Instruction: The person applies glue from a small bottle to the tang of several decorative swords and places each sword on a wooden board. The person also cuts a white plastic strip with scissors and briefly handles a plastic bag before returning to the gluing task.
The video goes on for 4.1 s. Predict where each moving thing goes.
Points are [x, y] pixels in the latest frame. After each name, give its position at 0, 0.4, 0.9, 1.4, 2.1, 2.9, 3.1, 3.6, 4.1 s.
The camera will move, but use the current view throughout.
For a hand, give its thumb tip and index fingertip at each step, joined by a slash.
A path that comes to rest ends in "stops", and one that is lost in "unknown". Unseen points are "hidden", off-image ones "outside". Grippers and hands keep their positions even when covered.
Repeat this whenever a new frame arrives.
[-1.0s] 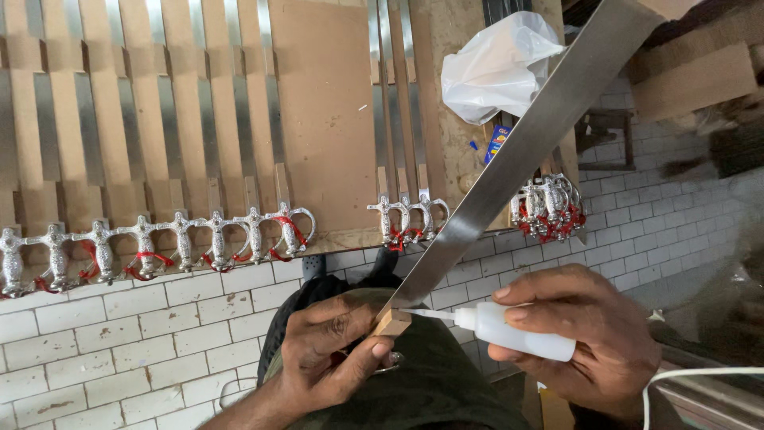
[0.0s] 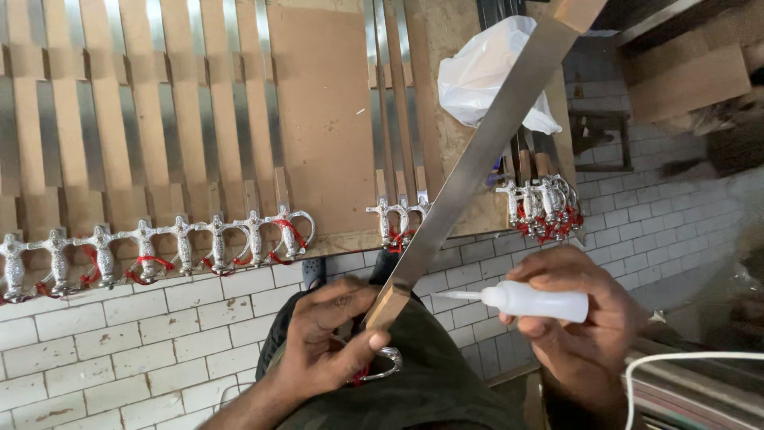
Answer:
decorative sword with silver hilt and red cord: [472, 171] [463, 173] [507, 235] [504, 239] [510, 238] [517, 235] [524, 247] [532, 255] [532, 243]
small white glue bottle: [531, 302] [533, 284] [515, 309] [518, 310] [551, 294] [554, 299] [536, 306] [564, 292] [580, 266]
left hand: [383, 331]/[388, 297] [381, 273]/[399, 264] [411, 294]/[433, 285] [418, 297]/[437, 288] [410, 302]/[433, 293] [432, 365]/[441, 319] [436, 374]/[447, 324] [435, 378]/[451, 336] [428, 367]/[446, 321]
right hand: [528, 328]/[538, 284] [544, 306]/[537, 263] [513, 329]/[515, 284] [504, 325]/[515, 290] [539, 303]/[556, 272] [553, 325]/[559, 253] [530, 333]/[541, 253] [556, 297]/[577, 227] [577, 287]/[603, 216]

